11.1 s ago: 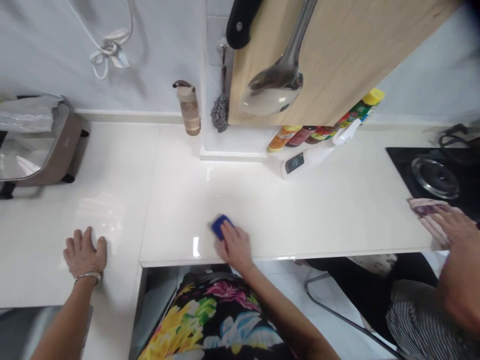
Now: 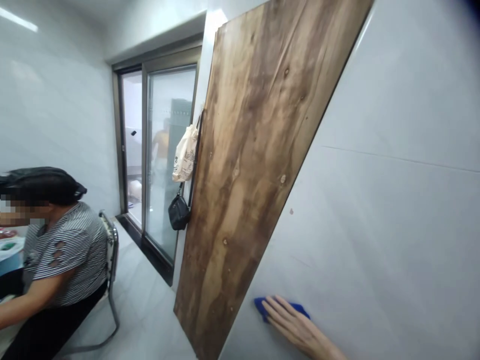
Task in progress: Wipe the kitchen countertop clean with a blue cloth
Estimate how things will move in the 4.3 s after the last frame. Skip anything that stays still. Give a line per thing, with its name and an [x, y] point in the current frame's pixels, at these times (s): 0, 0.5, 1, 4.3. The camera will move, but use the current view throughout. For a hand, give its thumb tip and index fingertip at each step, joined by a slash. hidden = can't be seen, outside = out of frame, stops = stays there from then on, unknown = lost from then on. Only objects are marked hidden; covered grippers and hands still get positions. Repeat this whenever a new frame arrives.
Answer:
blue cloth: [277, 309] hidden hidden [262, 342]

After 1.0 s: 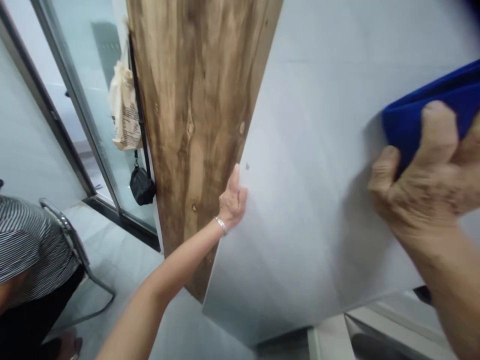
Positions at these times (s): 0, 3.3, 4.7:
left hand: [245, 190]/[236, 166] [268, 170]/[246, 137] [267, 169]/[241, 129]

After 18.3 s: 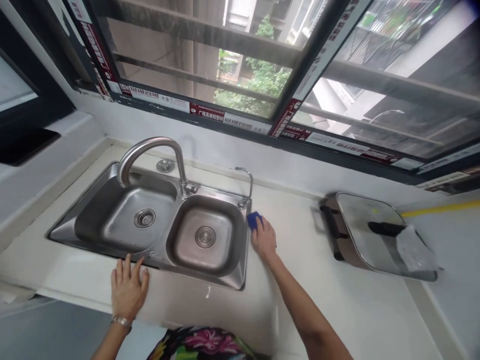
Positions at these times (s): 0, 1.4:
blue cloth: [254, 221] [313, 204]
right hand: [255, 231]/[257, 217] [308, 206]/[320, 203]

